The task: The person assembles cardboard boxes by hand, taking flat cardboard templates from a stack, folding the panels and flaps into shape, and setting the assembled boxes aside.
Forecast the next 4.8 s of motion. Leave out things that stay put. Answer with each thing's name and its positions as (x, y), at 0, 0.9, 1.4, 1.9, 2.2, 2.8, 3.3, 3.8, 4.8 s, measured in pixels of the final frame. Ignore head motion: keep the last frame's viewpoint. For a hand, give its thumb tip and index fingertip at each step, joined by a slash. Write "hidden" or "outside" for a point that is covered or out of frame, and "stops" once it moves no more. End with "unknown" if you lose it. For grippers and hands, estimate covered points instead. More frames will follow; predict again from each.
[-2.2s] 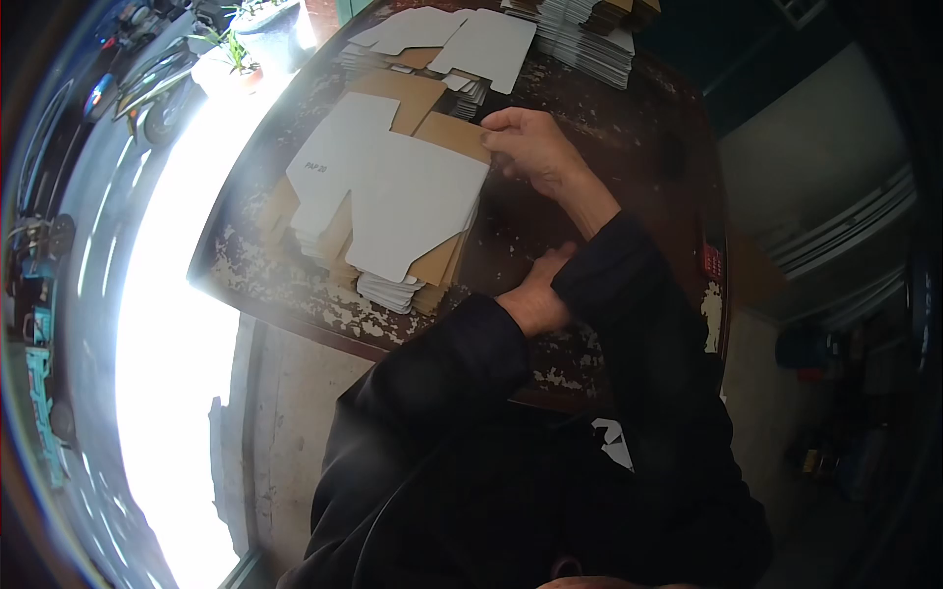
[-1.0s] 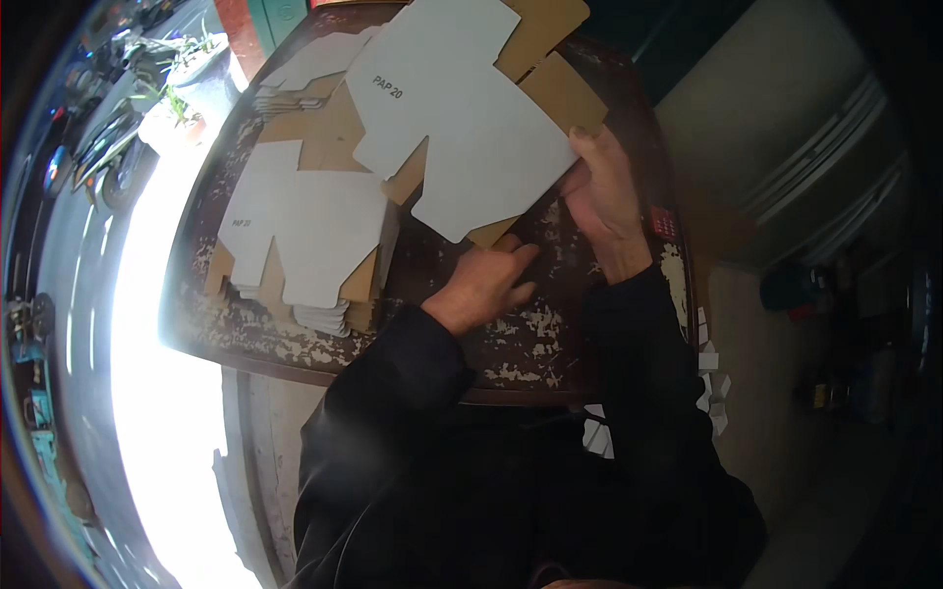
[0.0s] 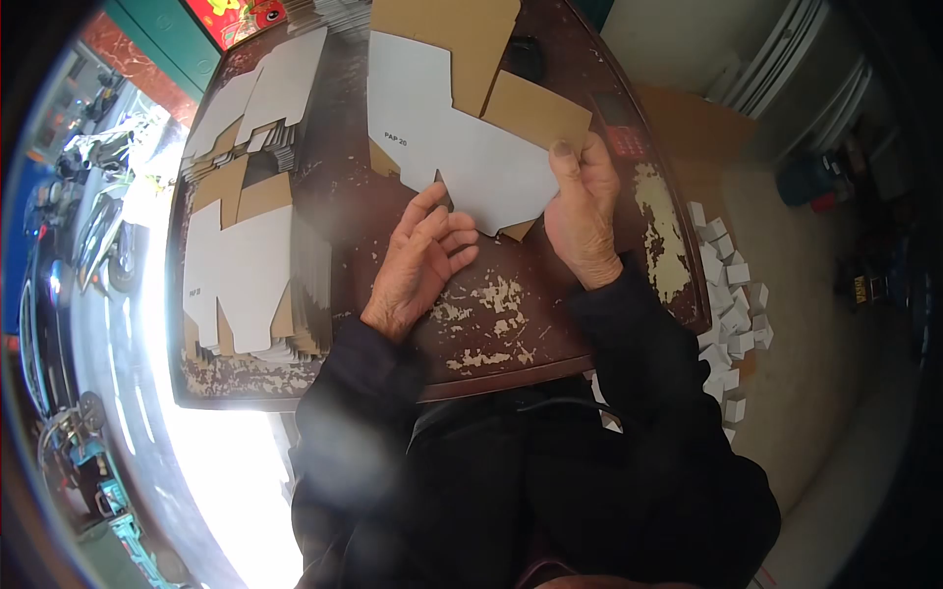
white and brown cardboard box template: (464, 125) (434, 132) (487, 126) (494, 143) (502, 148) (475, 147) (468, 143) (484, 138) (453, 144)
left hand: (441, 212)/(448, 188) (386, 198)/(428, 193) (389, 191)/(459, 195) (386, 199)/(428, 205) (399, 206)/(432, 212) (392, 211)/(430, 212) (407, 152)/(317, 95) (422, 167)/(412, 86) (411, 175)/(410, 101)
right hand: (555, 149)/(551, 142) (537, 156)/(539, 152) (554, 157)/(555, 142) (568, 165)/(566, 93) (573, 171)/(575, 89) (557, 166)/(547, 77) (537, 170)/(515, 78) (555, 147)/(551, 63) (488, 131)/(485, 70)

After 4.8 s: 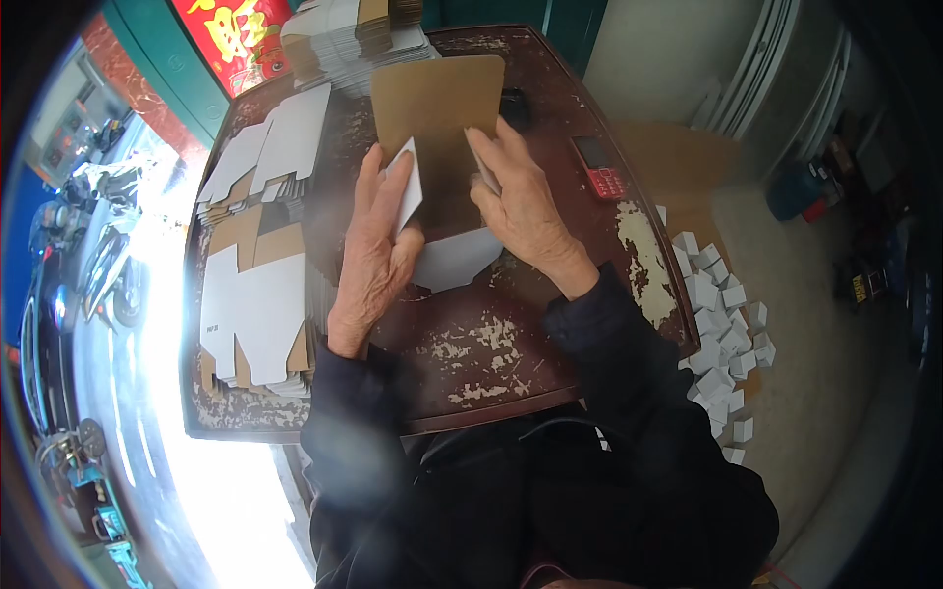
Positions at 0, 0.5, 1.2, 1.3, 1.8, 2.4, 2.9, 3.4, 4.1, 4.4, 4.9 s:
white and brown cardboard box template: (446, 199) (441, 200) (436, 201) (437, 202) (440, 217) (443, 227) stops
left hand: (411, 228)/(408, 162) (440, 225)/(418, 187) (433, 230)/(410, 186) (430, 230)/(398, 176) (425, 241)/(381, 193) (444, 264)/(395, 212) (448, 268)/(407, 211) (452, 282)/(412, 222) (450, 279)/(409, 218) (446, 284)/(405, 215) (293, 558)/(309, 402)
right hand: (476, 186)/(471, 132) (471, 199)/(450, 174) (481, 201)/(468, 131) (481, 200)/(468, 132) (475, 223)/(460, 161) (465, 259)/(454, 183) (454, 266)/(461, 180) (451, 269)/(464, 184) (454, 269)/(463, 189) (457, 268)/(464, 191) (462, 273)/(466, 198)

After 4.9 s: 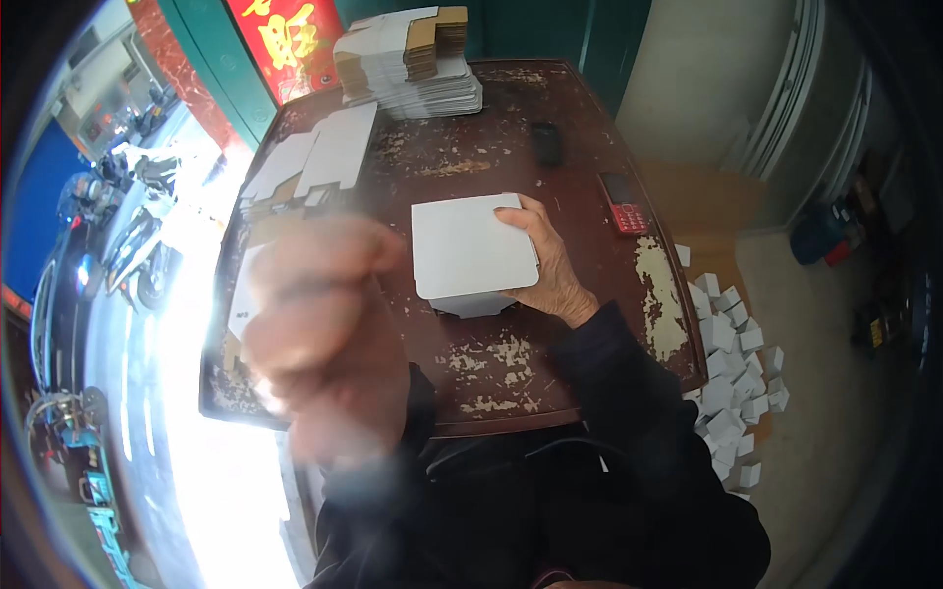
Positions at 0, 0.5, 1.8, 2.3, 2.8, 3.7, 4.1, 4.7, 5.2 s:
white and brown cardboard box template: (471, 250) (479, 254) (476, 256) (476, 257) (480, 256) (480, 264) (483, 264) (489, 285) (493, 327)
left hand: (309, 471)/(364, 324) (138, 465)/(144, 365) (384, 472)/(393, 459) (360, 347)/(364, 297) (420, 259)/(416, 219) (427, 294)/(421, 235) (465, 317)/(445, 254) (462, 304)/(442, 244) (449, 296)/(460, 290)
right hand: (486, 290)/(495, 221) (488, 292)/(498, 219) (485, 296)/(494, 220) (488, 294)/(499, 221) (492, 293)/(505, 219) (477, 304)/(513, 203) (483, 300)/(506, 222) (503, 290)/(510, 218) (539, 299)/(510, 225)

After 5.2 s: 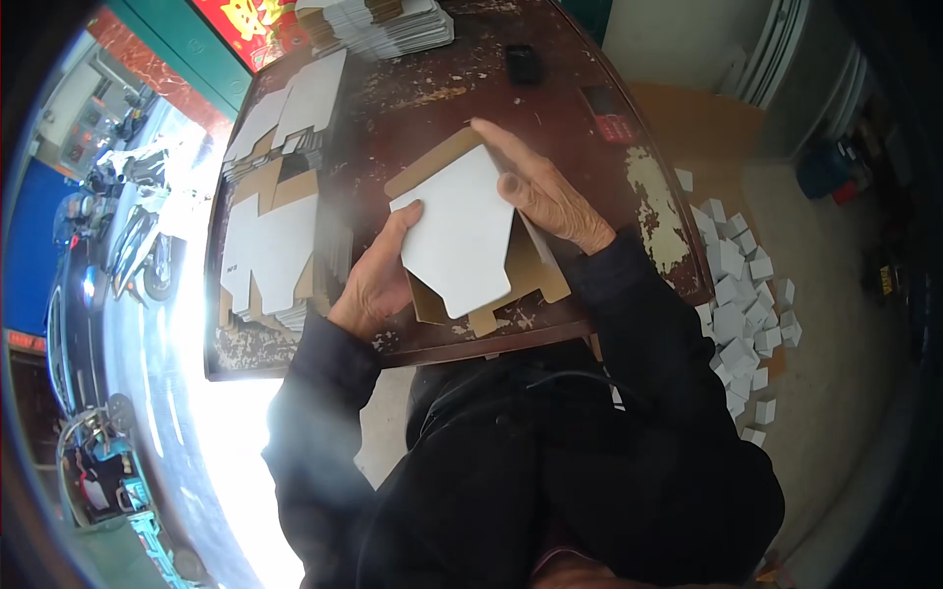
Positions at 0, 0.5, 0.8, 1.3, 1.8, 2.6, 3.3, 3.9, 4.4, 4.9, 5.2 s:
white and brown cardboard box template: (469, 236) (473, 274) (476, 280) (475, 263) (475, 231) (480, 237) (469, 230) (492, 227) (480, 226) (479, 239) (482, 235)
left hand: (420, 208)/(438, 207) (430, 226)/(455, 245) (436, 222)/(456, 246) (433, 205)/(455, 248) (408, 210)/(437, 227) (444, 226)/(448, 188) stops
right hand: (502, 190)/(475, 130) (495, 275)/(451, 195) (510, 289)/(440, 227) (496, 231)/(463, 225) (496, 192)/(516, 192) (495, 181)/(476, 175) (493, 248)/(481, 245) (498, 259)/(511, 267) (494, 259)/(507, 259) (529, 283)/(508, 240) (526, 273)/(508, 219)

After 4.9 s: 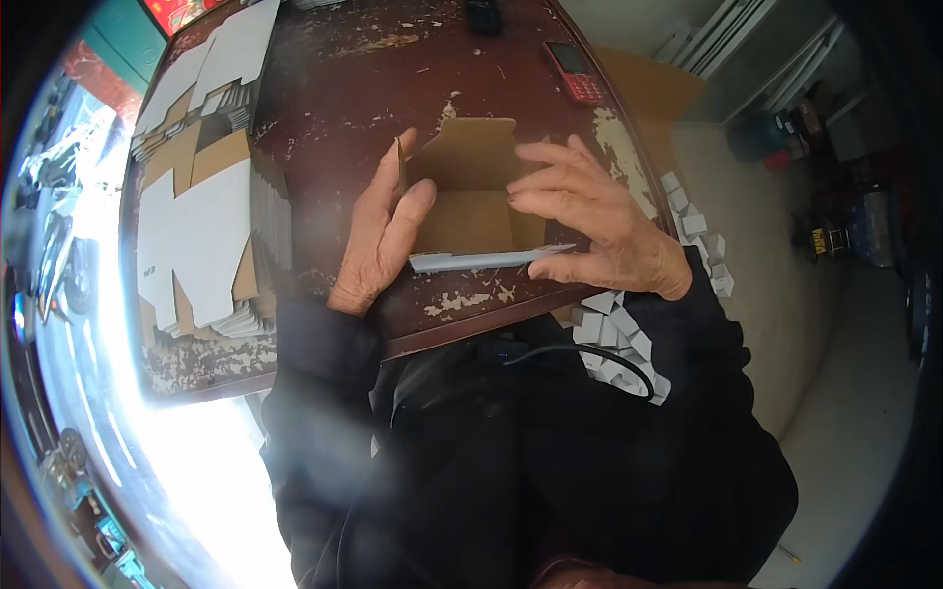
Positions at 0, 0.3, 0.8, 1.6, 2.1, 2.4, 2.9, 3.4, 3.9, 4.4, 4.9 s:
left hand: (430, 186)/(414, 141) (428, 187)/(416, 143) (422, 189)/(416, 144) (438, 211)/(425, 157) (424, 226)/(409, 158) (425, 227)/(409, 156) (436, 222)/(439, 180) (437, 208)/(435, 157) (428, 212)/(447, 168) (448, 218)/(445, 174) (446, 217)/(449, 161)
right hand: (537, 257)/(516, 208) (530, 244)/(517, 183) (521, 223)/(518, 156) (523, 210)/(516, 146) (517, 217)/(535, 162) (514, 215)/(517, 180) (513, 209)/(506, 162) (510, 189)/(488, 140) (517, 199)/(486, 180) (499, 228)/(482, 191) (499, 215)/(474, 158)

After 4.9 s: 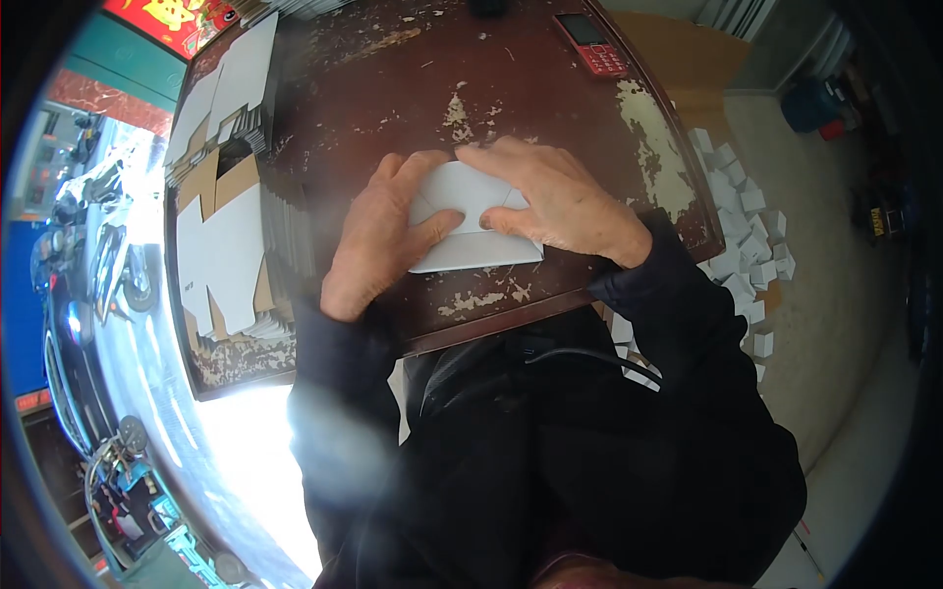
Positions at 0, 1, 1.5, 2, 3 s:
white and brown cardboard box template: (471, 215) (468, 220) (474, 229) (460, 225) (447, 237)
left hand: (444, 221)/(441, 164) (425, 185)/(435, 149) (412, 231)/(408, 190) (384, 200)/(408, 165) (335, 198)/(381, 176)
right hand: (499, 215)/(467, 158) (479, 189)/(476, 174) (493, 180)/(485, 160) (485, 191)/(473, 170) (486, 217)/(466, 162)

